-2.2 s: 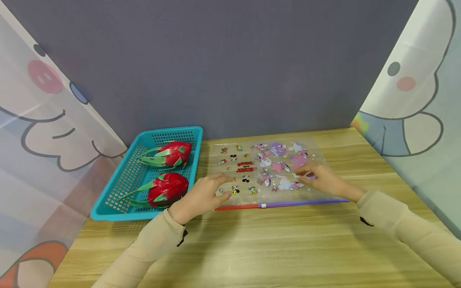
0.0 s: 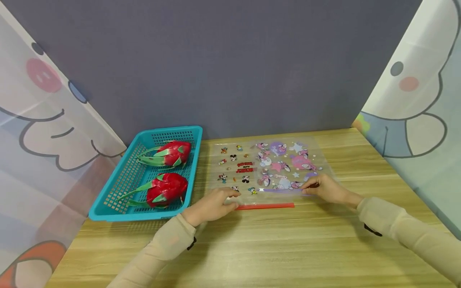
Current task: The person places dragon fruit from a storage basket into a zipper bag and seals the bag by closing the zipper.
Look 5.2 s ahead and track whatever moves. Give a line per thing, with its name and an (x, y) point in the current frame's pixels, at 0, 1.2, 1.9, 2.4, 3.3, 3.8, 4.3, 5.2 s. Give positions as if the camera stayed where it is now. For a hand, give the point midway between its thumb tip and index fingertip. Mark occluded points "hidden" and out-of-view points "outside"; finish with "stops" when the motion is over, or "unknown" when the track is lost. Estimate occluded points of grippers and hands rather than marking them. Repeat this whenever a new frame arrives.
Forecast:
clear zipper bag with purple zip strip: (293, 166) (282, 169) (277, 168) (276, 167) (275, 154) (276, 157) (276, 161) (274, 160)
left hand: (239, 202) (252, 171) (253, 168) (251, 167) (235, 167) (242, 171) (250, 174) (253, 174)
right hand: (306, 194) (274, 178) (263, 175) (271, 162) (299, 135) (294, 138) (289, 144) (285, 147)

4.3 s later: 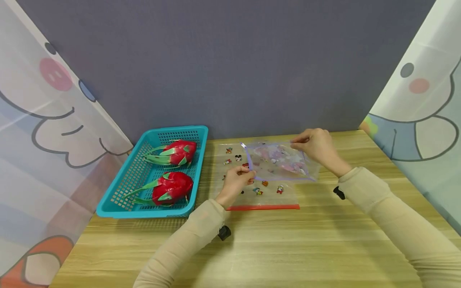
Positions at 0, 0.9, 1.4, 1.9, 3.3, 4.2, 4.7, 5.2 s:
red dragon fruit with green leaves: (171, 188) (171, 188) (171, 188) (171, 188) (174, 186) (175, 185) (175, 178) (172, 162)
left hand: (255, 174) (258, 174) (244, 193) (191, 180) (171, 188) (171, 188) (170, 179) (166, 164)
right hand: (294, 144) (291, 148) (293, 150) (295, 150) (292, 152) stops

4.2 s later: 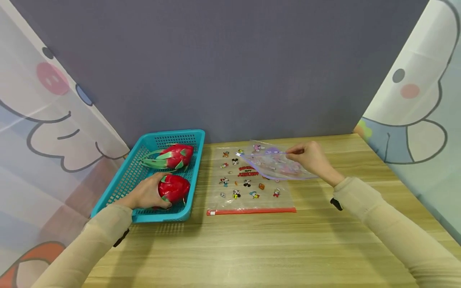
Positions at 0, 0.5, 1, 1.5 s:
red dragon fruit with green leaves: (171, 189) (172, 181) (169, 165) (184, 157)
left hand: (168, 191) (167, 182) (163, 168) (179, 159)

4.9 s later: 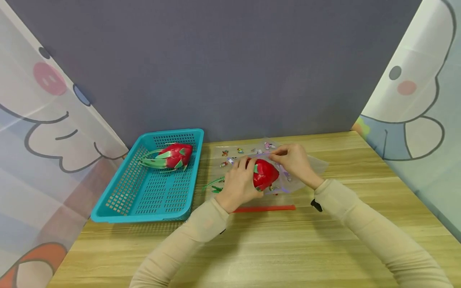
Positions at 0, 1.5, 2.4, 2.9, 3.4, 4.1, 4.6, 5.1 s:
clear zipper bag with purple zip strip: (284, 172) (274, 166) (262, 166) (263, 171) stops
left hand: (261, 178) (265, 170) (270, 172) (250, 183) (243, 183) (241, 170) stops
right hand: (270, 158) (270, 156) (271, 149) (272, 148) (274, 149) (283, 153) (300, 172) (285, 200)

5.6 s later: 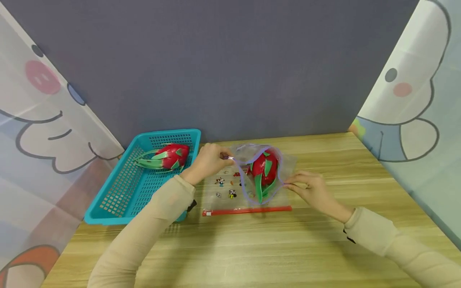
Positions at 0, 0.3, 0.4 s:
clear zipper bag with purple zip strip: (263, 171) (261, 151) (261, 146)
red dragon fruit with green leaves: (264, 170) (263, 157) (263, 154)
left hand: (234, 161) (230, 141) (229, 137)
right hand: (287, 189) (296, 154) (297, 147)

